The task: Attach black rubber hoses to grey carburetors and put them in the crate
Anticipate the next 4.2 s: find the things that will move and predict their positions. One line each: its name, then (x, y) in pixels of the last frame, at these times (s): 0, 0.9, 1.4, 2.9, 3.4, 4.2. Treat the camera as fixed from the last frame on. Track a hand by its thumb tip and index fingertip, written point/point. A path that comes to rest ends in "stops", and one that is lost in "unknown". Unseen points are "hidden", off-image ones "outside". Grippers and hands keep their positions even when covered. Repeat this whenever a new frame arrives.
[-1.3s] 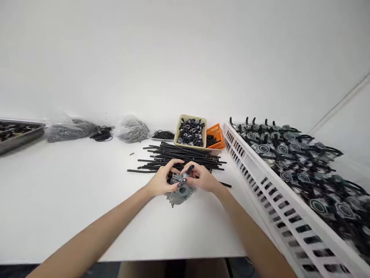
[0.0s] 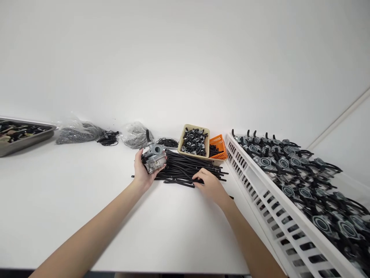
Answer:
grey carburetor: (154, 158) (165, 165) (168, 166) (169, 169) (174, 174) (176, 176)
black rubber hose: (180, 182) (205, 169) (210, 168) (205, 178) (192, 170) (187, 181)
left hand: (144, 150)/(158, 149) (159, 156)/(162, 155) (161, 157)/(164, 156) (161, 160)/(164, 161) (164, 161)/(172, 162) (165, 161)/(179, 166)
right hand: (196, 182)/(193, 181) (215, 161)/(209, 166) (199, 167)/(196, 169) (180, 179)/(180, 182) (178, 185)/(193, 175) (177, 191)/(187, 170)

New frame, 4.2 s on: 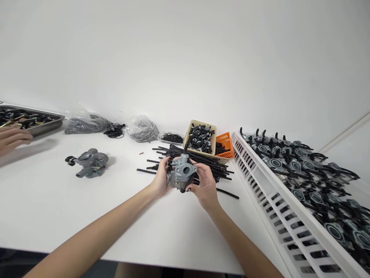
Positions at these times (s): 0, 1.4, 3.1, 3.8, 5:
grey carburetor: (182, 172) (178, 161) (186, 169) outside (335, 208)
black rubber hose: (194, 178) (187, 179) (195, 175) outside hidden
left hand: (172, 156)/(186, 162) (181, 160)/(174, 150) (181, 162)/(182, 153) (182, 162)/(186, 156) (193, 181)/(197, 172)
right hand: (184, 187)/(194, 166) (190, 178)/(188, 177) (184, 182)/(193, 161) outside (330, 203)/(327, 177)

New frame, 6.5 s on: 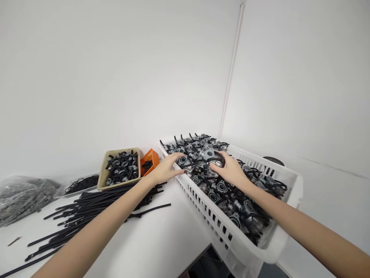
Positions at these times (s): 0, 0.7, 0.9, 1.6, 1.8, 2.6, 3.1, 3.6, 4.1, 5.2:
grey carburetor: (211, 158) (198, 171) (196, 171) (196, 172) (196, 171) (200, 173) (204, 173) (204, 177) (204, 176) (203, 181)
black rubber hose: (220, 158) (206, 170) (205, 171) (204, 170) (204, 169) (208, 171) hidden hidden hidden hidden
left hand: (184, 171)/(187, 157) (191, 164)/(194, 159) (191, 164)/(193, 158) (171, 166)/(173, 164) (166, 174)/(168, 172) (164, 196)/(168, 193) (206, 181)/(212, 166) (203, 177)/(208, 166) (201, 177)/(207, 166) (86, 264)/(93, 245)
right hand: (211, 163)/(214, 154) (200, 179)/(200, 166) (199, 179)/(199, 166) (197, 177)/(200, 163) (197, 177)/(201, 162) (201, 181)/(199, 165) (202, 177)/(201, 167) (212, 187)/(210, 186) (210, 188)/(211, 189) (219, 169)/(217, 168)

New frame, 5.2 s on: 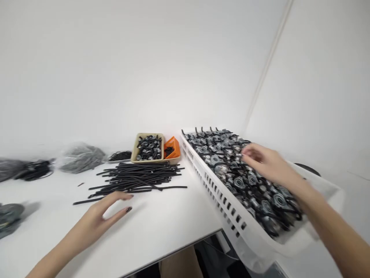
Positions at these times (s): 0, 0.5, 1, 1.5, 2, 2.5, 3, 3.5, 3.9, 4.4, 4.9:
grey carburetor: (8, 219) (8, 219) (59, 231) (156, 202) (152, 205) (143, 195) stops
metal cap with black rubber elbow: hidden hidden hidden hidden (147, 149) (144, 174) (140, 176) stops
left hand: (127, 209)/(130, 198) outside (45, 231)/(36, 245) (152, 203)/(146, 204) (145, 221)/(146, 190) (140, 196)/(137, 184) (139, 193)/(137, 182) stops

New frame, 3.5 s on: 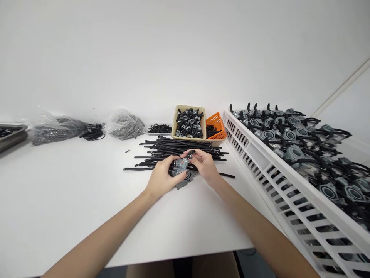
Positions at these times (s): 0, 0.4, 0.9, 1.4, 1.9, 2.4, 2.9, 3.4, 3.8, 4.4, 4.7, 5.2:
right hand: (188, 155)/(185, 154) (187, 156)/(185, 153) (187, 157)/(186, 153) (186, 157)/(184, 159) (187, 162)/(185, 156) (190, 163)/(192, 161) (186, 166)/(179, 158) (192, 164)/(193, 162) (185, 167)/(181, 156) (190, 167)/(188, 161) (186, 167)/(181, 162) (188, 165)/(184, 163)

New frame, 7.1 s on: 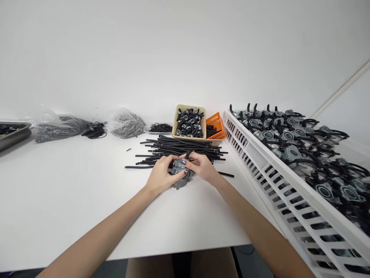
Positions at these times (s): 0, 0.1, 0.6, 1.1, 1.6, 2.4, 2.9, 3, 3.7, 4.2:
grey carburetor: (181, 173) (181, 173) (181, 181) (177, 179) (146, 148) (152, 152) (154, 153) (154, 153) (152, 153) (156, 155)
metal cap with black rubber elbow: (188, 156) (188, 156) (193, 161) (186, 154) (140, 129) (145, 132) (149, 132) (149, 132) (147, 132) (150, 134)
black rubber hose: hidden hidden hidden hidden (188, 157) (194, 127) (185, 129) (188, 129) (203, 152) (197, 158)
left hand: (184, 170)/(181, 161) (184, 171)/(181, 161) (173, 165)/(188, 160) (169, 154)/(188, 162) (127, 139)/(149, 138) (140, 140)/(154, 140) (144, 142)/(157, 141) (144, 142)/(157, 142) (142, 142)/(155, 141) (148, 143)/(158, 142)
right hand: (183, 162)/(180, 158) (182, 161)/(180, 159) (190, 168)/(181, 168) (198, 151)/(195, 144) (193, 158)/(193, 159) (215, 140)/(213, 132) (204, 147)/(200, 134) (201, 150)/(198, 135) (203, 144)/(205, 146) (192, 152)/(197, 157)

